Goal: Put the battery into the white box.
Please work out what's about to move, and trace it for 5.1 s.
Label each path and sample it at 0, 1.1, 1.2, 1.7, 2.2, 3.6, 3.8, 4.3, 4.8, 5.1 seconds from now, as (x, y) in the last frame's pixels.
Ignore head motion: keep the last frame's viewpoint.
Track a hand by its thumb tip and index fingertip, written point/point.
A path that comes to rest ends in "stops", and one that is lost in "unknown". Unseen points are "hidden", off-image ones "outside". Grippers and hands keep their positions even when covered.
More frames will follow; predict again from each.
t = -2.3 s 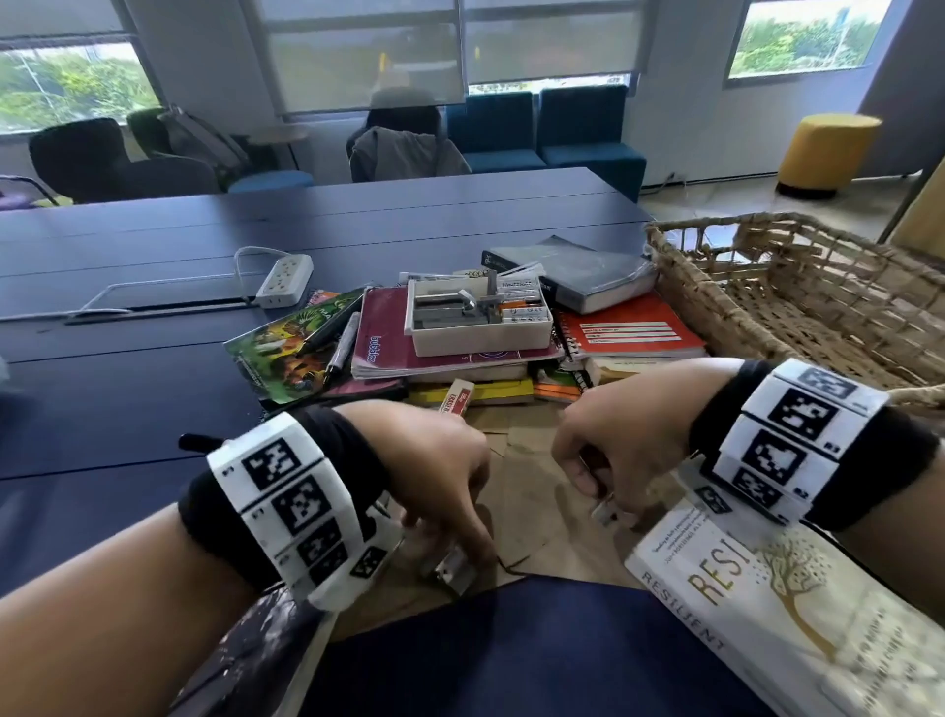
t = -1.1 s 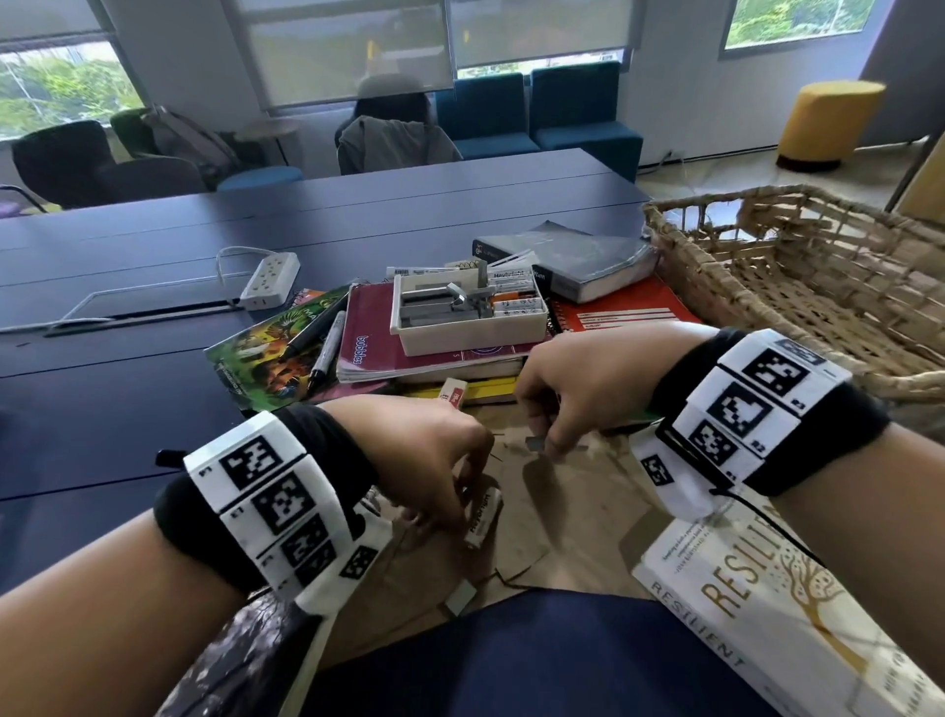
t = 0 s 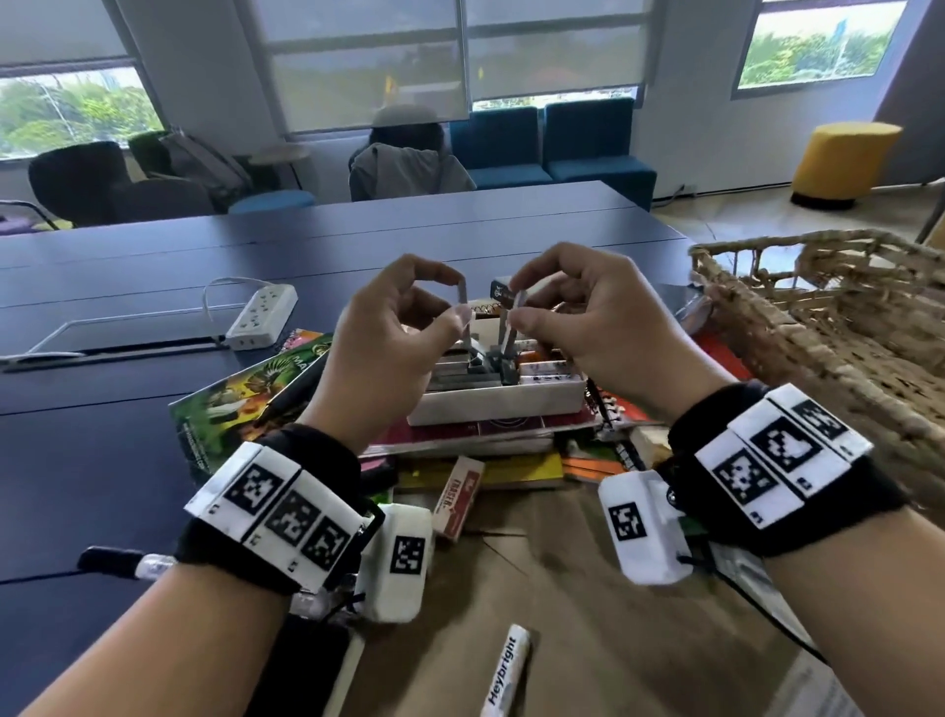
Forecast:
strip of staples: (512, 318) (514, 314) (513, 315) (510, 323) (503, 336) (498, 349) (496, 349) hidden hidden hidden
strip of staples: (464, 309) (481, 312) (481, 323) (479, 327) (478, 331) (481, 343) (482, 342) hidden hidden hidden
left hand: (472, 308)/(463, 281) (476, 312)/(472, 300) (476, 322)/(475, 312) (473, 318)/(475, 313) (476, 323)/(475, 317) (477, 324)/(481, 328) (478, 321)/(481, 327) (481, 294)/(487, 301) (502, 466)/(469, 496) outside
right hand: (511, 317)/(515, 294) (524, 309)/(526, 292) (525, 309)/(523, 294) (529, 307)/(518, 298) (518, 326)/(498, 313) (511, 347)/(488, 338) (511, 347)/(491, 337) (508, 336)/(487, 328) (501, 522)/(500, 516) (524, 694)/(482, 642)

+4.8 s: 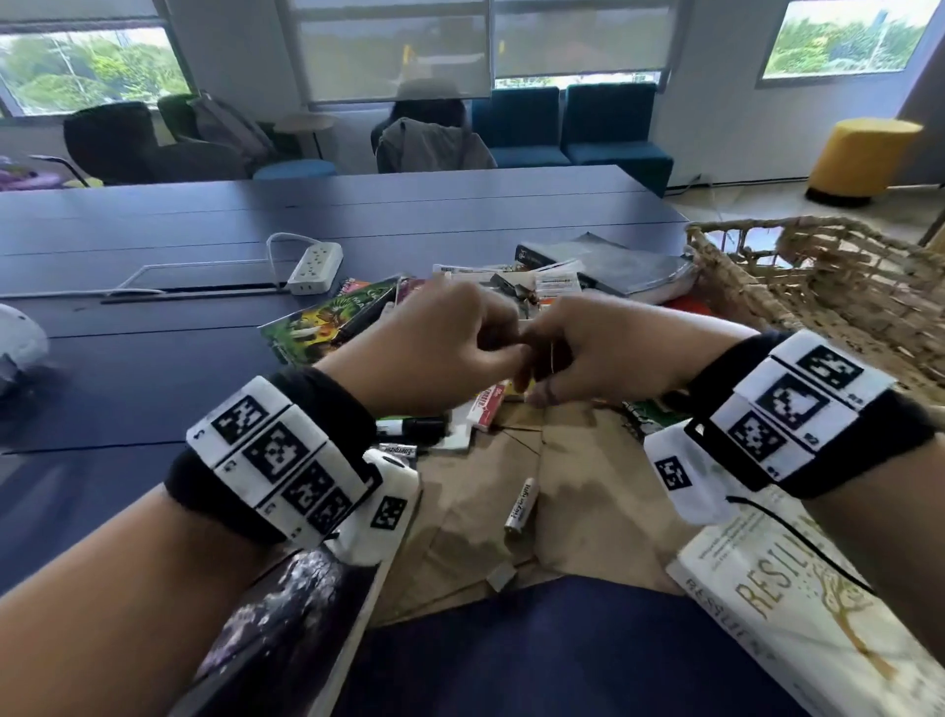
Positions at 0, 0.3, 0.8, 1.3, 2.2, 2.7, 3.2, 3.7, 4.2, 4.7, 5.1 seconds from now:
white Heybright battery: (521, 506) (521, 506) hidden hidden (549, 271) (553, 279) stops
white box of stationery: (514, 288) (514, 288) (514, 288) (514, 288) (514, 288) (514, 288) (514, 288) (514, 288) (514, 288) (497, 307) (508, 302)
short strip of staples: (501, 575) (501, 575) hidden hidden (505, 273) (513, 277) (510, 280) hidden hidden hidden hidden
left hand: (532, 354)/(508, 371) (529, 554)/(474, 527) (533, 569)/(519, 539) (539, 559)/(533, 530) (509, 270)/(504, 271) (510, 275)/(515, 269) (512, 279)/(520, 270) (495, 255)/(500, 246) (480, 278)/(460, 274) (485, 291)/(458, 278) (492, 293)/(457, 275)
right hand: (526, 399)/(527, 390) (536, 506)/(509, 477) (538, 504)/(497, 478) (540, 480)/(509, 463) (554, 274)/(563, 277) (557, 275)/(557, 274) (570, 277)/(557, 276) (586, 262)/(584, 254) (586, 291)/(583, 284) (512, 341)/(516, 315) (493, 411)/(474, 389)

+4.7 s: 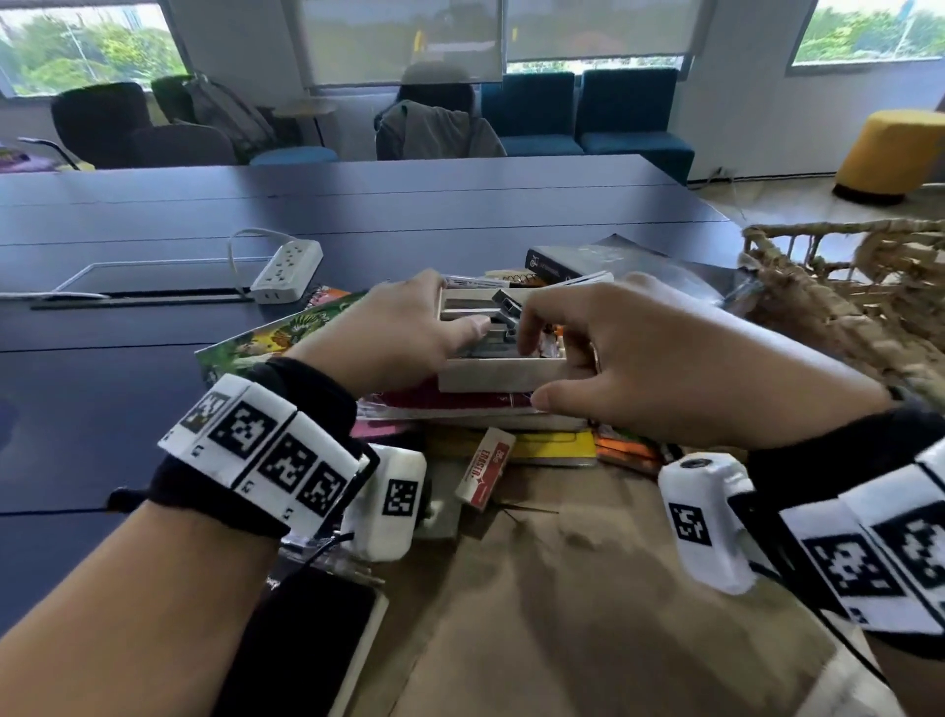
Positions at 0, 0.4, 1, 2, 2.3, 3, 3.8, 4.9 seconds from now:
white box of stationery: (502, 349) (525, 341) (497, 345) (531, 348) stops
red and white eraser: (484, 467) (485, 475) (519, 301) (526, 316) stops
left hand: (487, 316)/(452, 295) (495, 319)/(451, 290) (499, 318)/(451, 297) (481, 284)/(456, 278) (482, 273)/(451, 261) (713, 518)/(719, 501) (728, 551)/(742, 544) (743, 538)/(782, 538)
right hand: (523, 400)/(529, 361) (493, 486)/(467, 457) (497, 316)/(535, 295) (599, 334)/(611, 341) (658, 283)/(662, 296) (807, 220)/(796, 230) (733, 283)/(746, 296) (794, 571)/(759, 521)

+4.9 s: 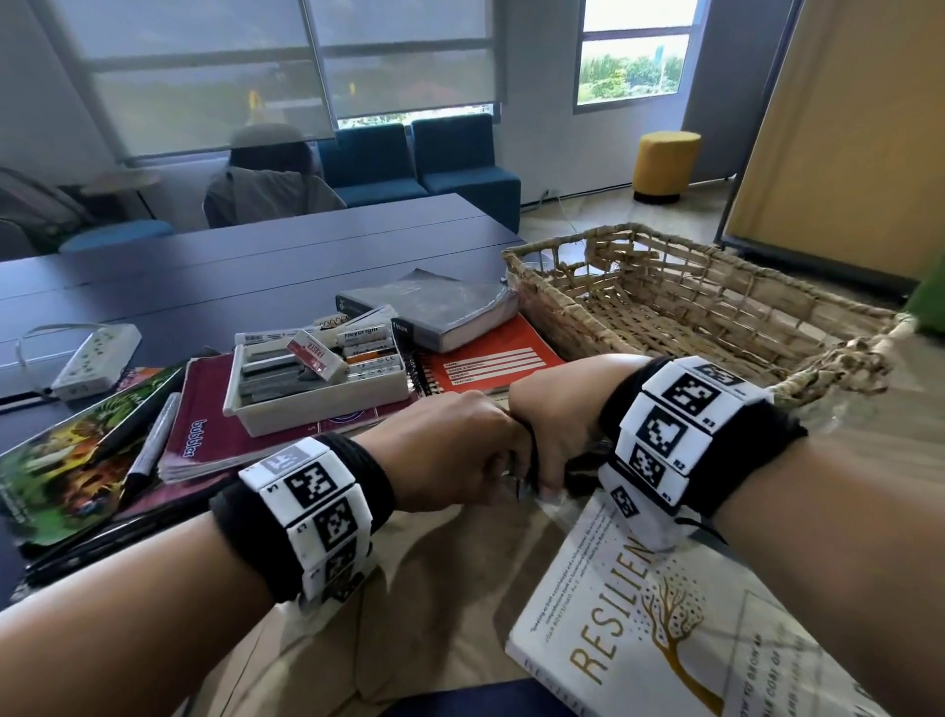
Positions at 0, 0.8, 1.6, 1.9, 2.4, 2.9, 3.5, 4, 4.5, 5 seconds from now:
left hand: (503, 483)/(527, 473) (516, 490)/(513, 493) (426, 398)/(418, 402) (320, 314)/(319, 321) (261, 359)/(257, 350) (147, 340)/(155, 347) (136, 349)/(147, 362) (139, 354)/(151, 367) (102, 351)/(114, 363) (231, 364)/(226, 351)
right hand: (542, 495)/(525, 467) (543, 509)/(515, 481) (453, 420)/(472, 414) (379, 367)/(398, 368) (289, 349)/(305, 353) (227, 487)/(240, 483) (216, 604)/(162, 624) (212, 597)/(159, 618) (225, 605)/(186, 629) (323, 349)/(314, 358)

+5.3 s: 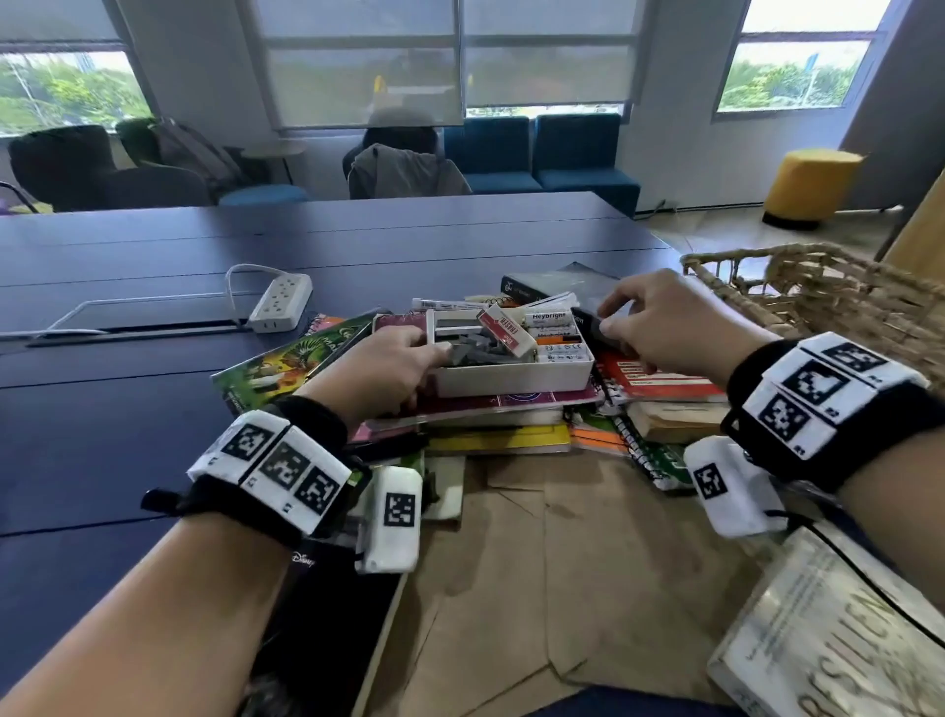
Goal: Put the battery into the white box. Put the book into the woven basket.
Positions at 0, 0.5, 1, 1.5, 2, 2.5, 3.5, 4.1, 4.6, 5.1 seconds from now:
white box of stationery: (509, 355) (506, 352) (511, 348) (662, 333) outside outside outside stops
woven basket: (834, 303) (834, 303) (834, 303) (834, 303) (834, 303) (834, 303) (834, 303) outside (905, 372) (883, 370)
left hand: (449, 341)/(445, 363) (440, 348)/(441, 373) (444, 346)/(437, 378) (552, 323)/(560, 363) outside/(943, 529) outside outside (847, 437)/(828, 415) (778, 432)/(776, 415) (755, 430)/(751, 410)
right hand: (603, 322)/(601, 324) (591, 341)/(586, 368) (593, 350)/(590, 370) (767, 324)/(764, 371) outside outside outside outside outside outside

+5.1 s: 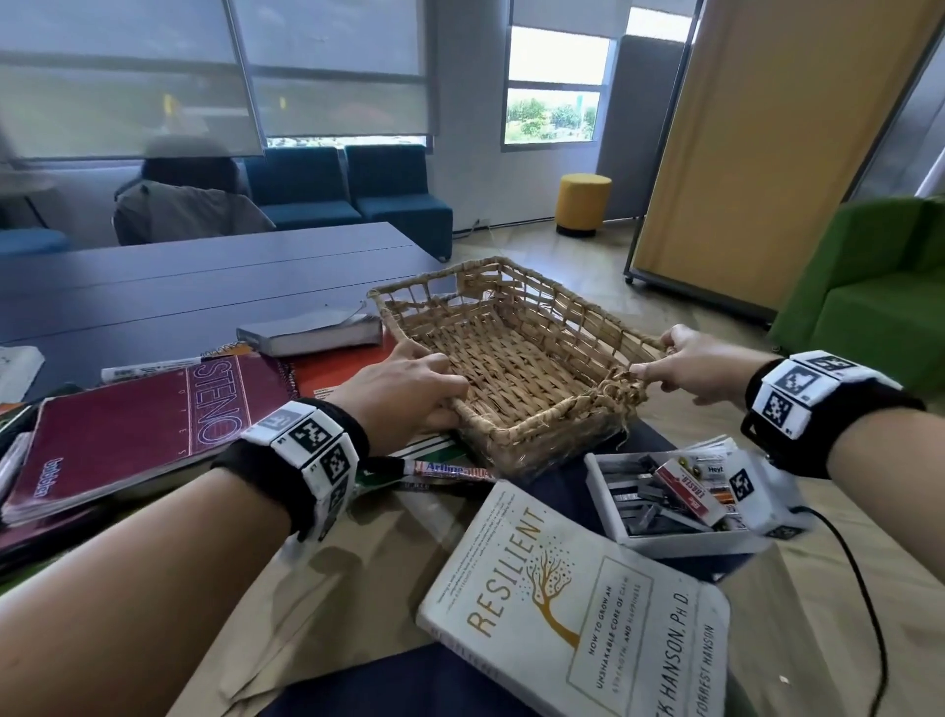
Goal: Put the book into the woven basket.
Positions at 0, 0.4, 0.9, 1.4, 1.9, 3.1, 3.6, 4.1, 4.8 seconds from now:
white box of stationery: (675, 503) (675, 503) (675, 503) (654, 484) stops
white Resilient book: (576, 606) (576, 606) (576, 606) (576, 606) (576, 606) (382, 595) (362, 355) (490, 265) (542, 402)
woven basket: (512, 359) (524, 362) (539, 371) stops
left hand: (462, 419)/(466, 402) (468, 423)/(482, 375) (452, 432)/(477, 372) (452, 442)/(473, 370) (473, 543)/(442, 540) (296, 513)/(254, 473) (315, 217)/(266, 183) (452, 272)/(431, 235) (483, 360)/(490, 377)
right hand: (625, 371)/(653, 355) (646, 355)/(687, 326) (755, 569)/(687, 419) (719, 522)/(654, 421) (661, 573)/(653, 527) (419, 668)/(408, 552) (417, 302)/(410, 213) (546, 212)/(563, 197) (604, 372)/(617, 364)

